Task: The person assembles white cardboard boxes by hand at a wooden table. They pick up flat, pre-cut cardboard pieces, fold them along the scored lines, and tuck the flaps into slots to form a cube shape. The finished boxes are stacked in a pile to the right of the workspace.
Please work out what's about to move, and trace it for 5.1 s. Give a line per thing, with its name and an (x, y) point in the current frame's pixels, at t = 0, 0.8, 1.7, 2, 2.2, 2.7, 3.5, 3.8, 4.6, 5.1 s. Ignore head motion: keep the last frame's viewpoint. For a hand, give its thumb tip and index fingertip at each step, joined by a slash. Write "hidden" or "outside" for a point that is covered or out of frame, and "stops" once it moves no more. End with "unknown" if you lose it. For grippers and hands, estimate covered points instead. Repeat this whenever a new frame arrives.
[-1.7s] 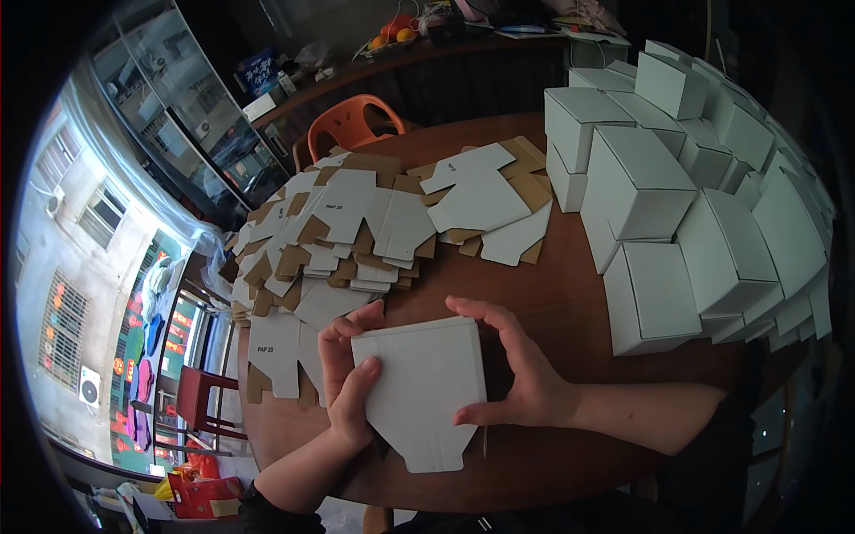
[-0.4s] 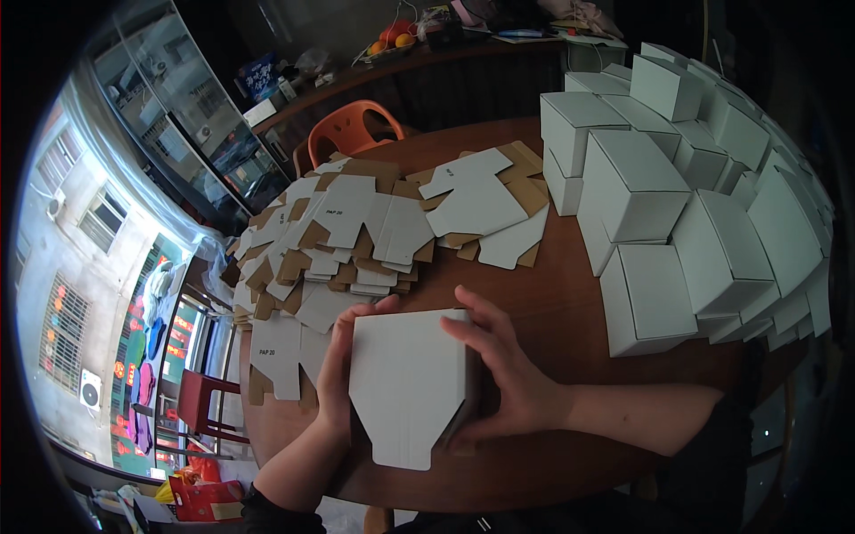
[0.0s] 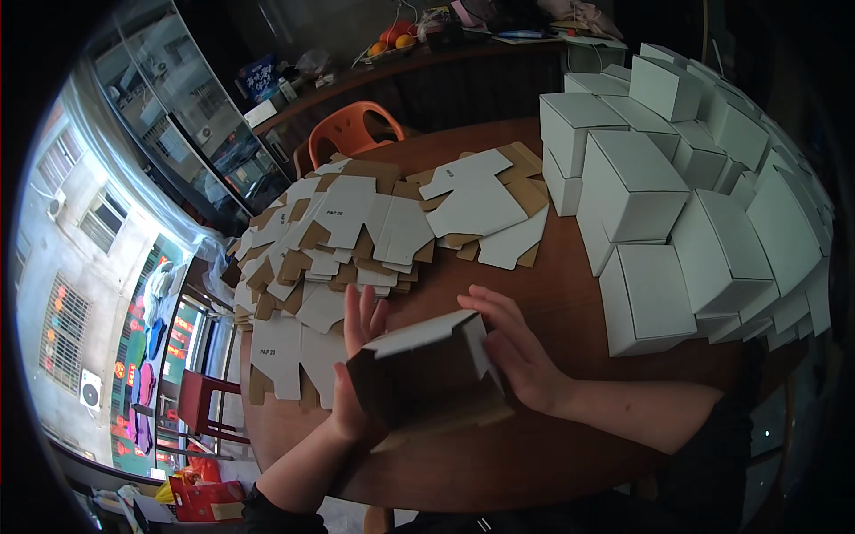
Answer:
left hand: (326, 364)/(351, 285) (348, 374)/(374, 328) (357, 384)/(380, 338) (360, 375)/(387, 325) (362, 366)/(393, 322) (389, 382)/(352, 299) (400, 375)/(373, 304) (396, 376)/(395, 357) (389, 367)/(400, 336) (339, 369)/(389, 352)
right hand: (476, 353)/(469, 296) (491, 408)/(468, 330) (468, 391)/(435, 339) (463, 391)/(438, 330) (470, 384)/(441, 325) (486, 378)/(445, 328) (487, 362)/(449, 321) (485, 363)/(442, 324) (481, 356)/(450, 320) (488, 358)/(473, 349)

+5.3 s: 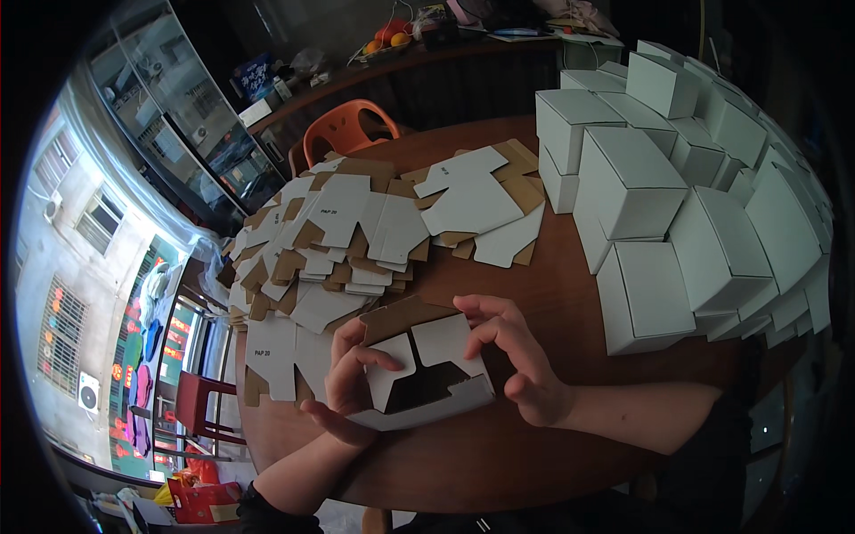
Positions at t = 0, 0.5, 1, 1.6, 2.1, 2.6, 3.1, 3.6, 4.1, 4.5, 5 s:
left hand: (299, 399)/(394, 373) (326, 351)/(392, 362) (325, 369)/(402, 340) (366, 376)/(399, 337) (380, 378)/(393, 337) (377, 368)/(365, 315) (378, 366)/(374, 326) (374, 372)/(392, 358) (369, 373)/(390, 360) (396, 380)/(394, 358) (407, 389)/(406, 360)
right hand: (500, 387)/(470, 353) (468, 407)/(465, 361) (464, 379)/(474, 359) (468, 363)/(477, 354) (471, 354)/(470, 302) (464, 356)/(451, 304) (467, 356)/(447, 302) (468, 355)/(448, 310) (469, 360)/(444, 356) (467, 359)/(445, 362) (466, 360)/(447, 362)

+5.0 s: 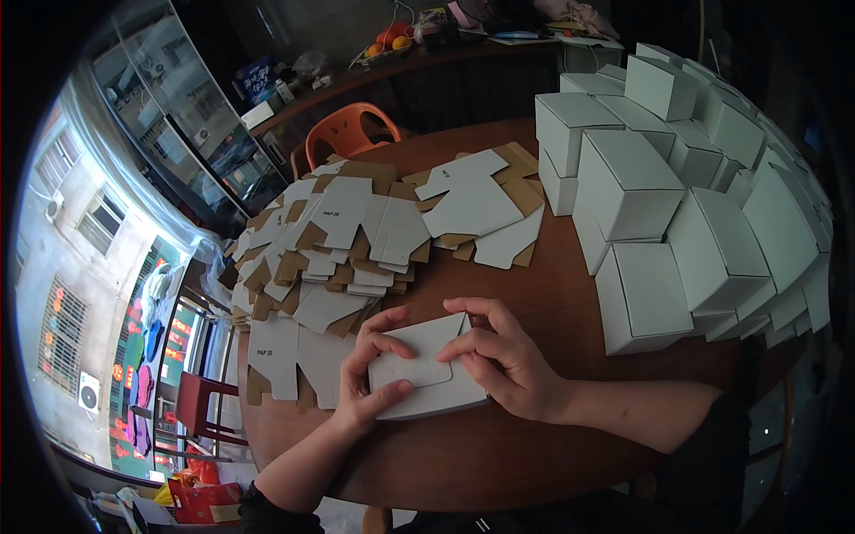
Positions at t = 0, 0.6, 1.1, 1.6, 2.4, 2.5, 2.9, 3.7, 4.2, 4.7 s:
white folding cardboard box: (425, 366) (425, 366) (425, 367) (421, 368) (435, 372) (436, 373) (433, 389) (429, 379) (420, 369) (431, 362)
left hand: (408, 388)/(408, 360) (411, 387)/(403, 355) (410, 386)/(402, 357) (351, 359)/(372, 331) (423, 406)/(396, 347) (422, 399)/(394, 347) (407, 407)/(387, 359) (379, 397)/(362, 329) (378, 395)/(349, 326) (393, 404)/(359, 325)
right hand: (467, 359)/(448, 361) (467, 358)/(449, 361) (469, 358)/(448, 359) (477, 337)/(469, 313) (477, 383)/(443, 358) (481, 383)/(445, 359) (476, 410)/(449, 416) (484, 416)/(476, 390) (465, 389)/(449, 331) (477, 363)/(470, 294)

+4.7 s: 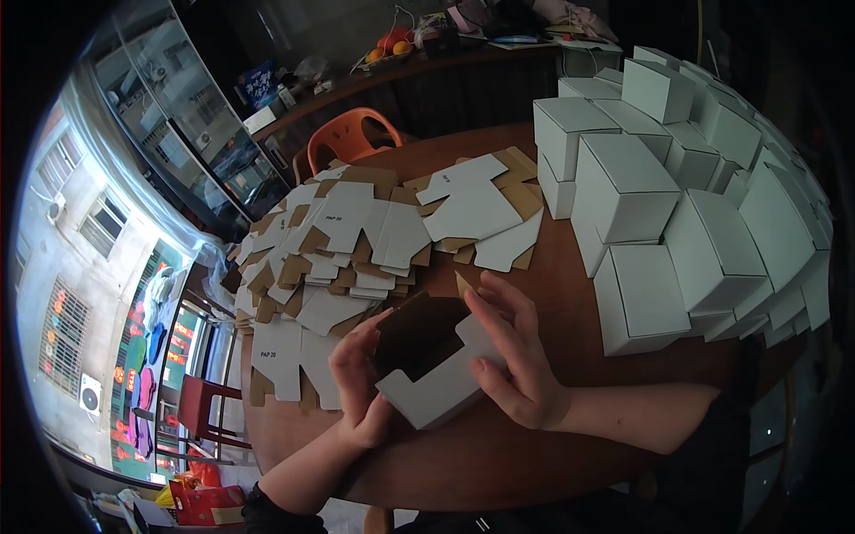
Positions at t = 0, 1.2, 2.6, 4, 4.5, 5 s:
left hand: (394, 404)/(361, 327) (411, 398)/(409, 339) (403, 382)/(382, 315) (413, 392)/(417, 364) (424, 406)/(432, 388) (431, 400)/(427, 377)
right hand: (477, 363)/(469, 296) (481, 356)/(447, 317) (478, 360)/(474, 291) (473, 362)/(464, 354) (472, 372)/(465, 359) (455, 389)/(454, 369)

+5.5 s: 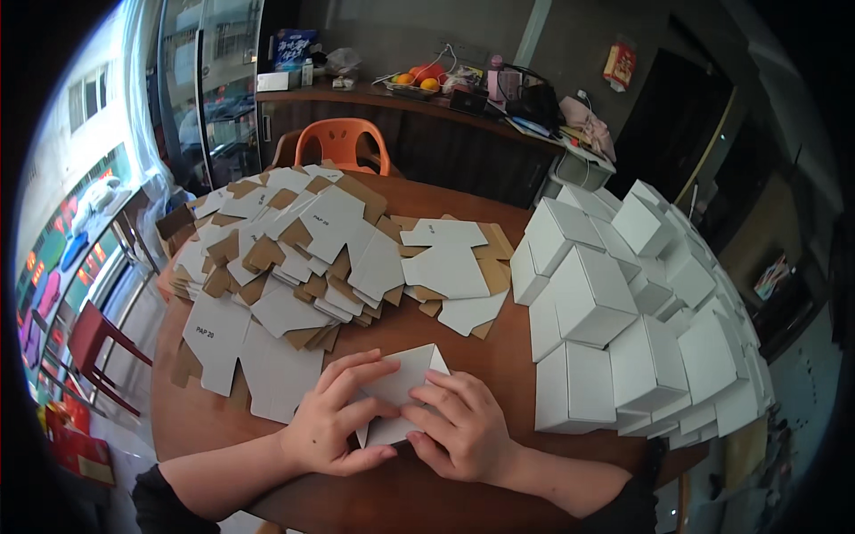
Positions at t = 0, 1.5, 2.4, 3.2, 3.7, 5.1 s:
white folding cardboard box: (405, 396) (403, 443) (402, 400) (390, 403) (354, 381) (376, 413)
left hand: (398, 450)/(388, 415) (406, 490)/(411, 417) (393, 476)/(348, 322) (368, 462)/(375, 344) (294, 364)/(344, 319) (322, 380)/(378, 343)
right hand: (415, 432)/(410, 411) (399, 505)/(418, 445) (409, 479)/(447, 342) (410, 478)/(438, 345) (459, 382)/(457, 352) (493, 374)/(473, 344)

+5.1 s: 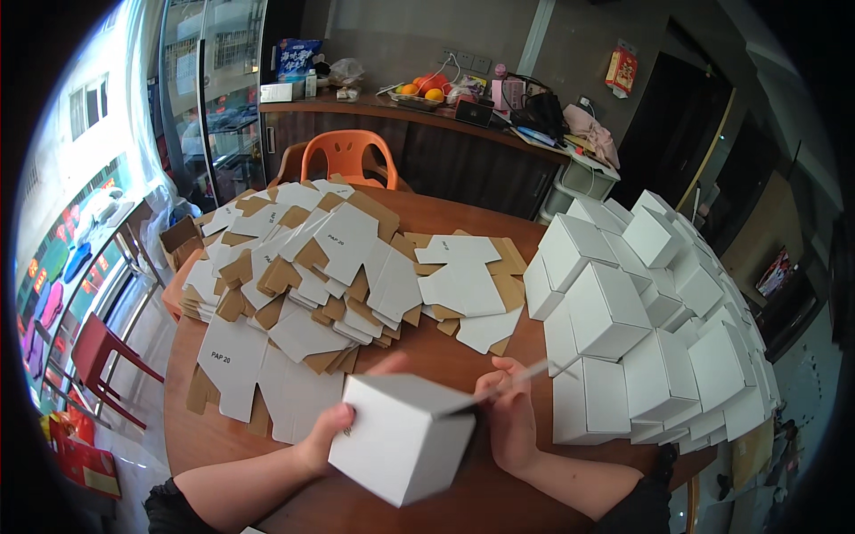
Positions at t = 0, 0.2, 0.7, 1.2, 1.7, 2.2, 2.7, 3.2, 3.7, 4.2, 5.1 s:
white folding cardboard box: (401, 435) (406, 411) (396, 415) (400, 408) (406, 401) (399, 394) (457, 468) (474, 491) (477, 498) (474, 486) (471, 495)
left hand: (350, 409)/(398, 365) (363, 430)/(378, 346) (340, 414)/(384, 351) (355, 433)/(369, 349) (384, 454)/(357, 344) (390, 460)/(349, 346) (420, 530)/(440, 435) outside/(464, 472) outside/(467, 487) outside/(469, 462) outside/(466, 470)
right hand: (515, 393)/(492, 363) (468, 419)/(476, 370) (486, 387)/(479, 361) (481, 403)/(470, 387) (464, 443)/(479, 380) (462, 498)/(468, 463) unknown

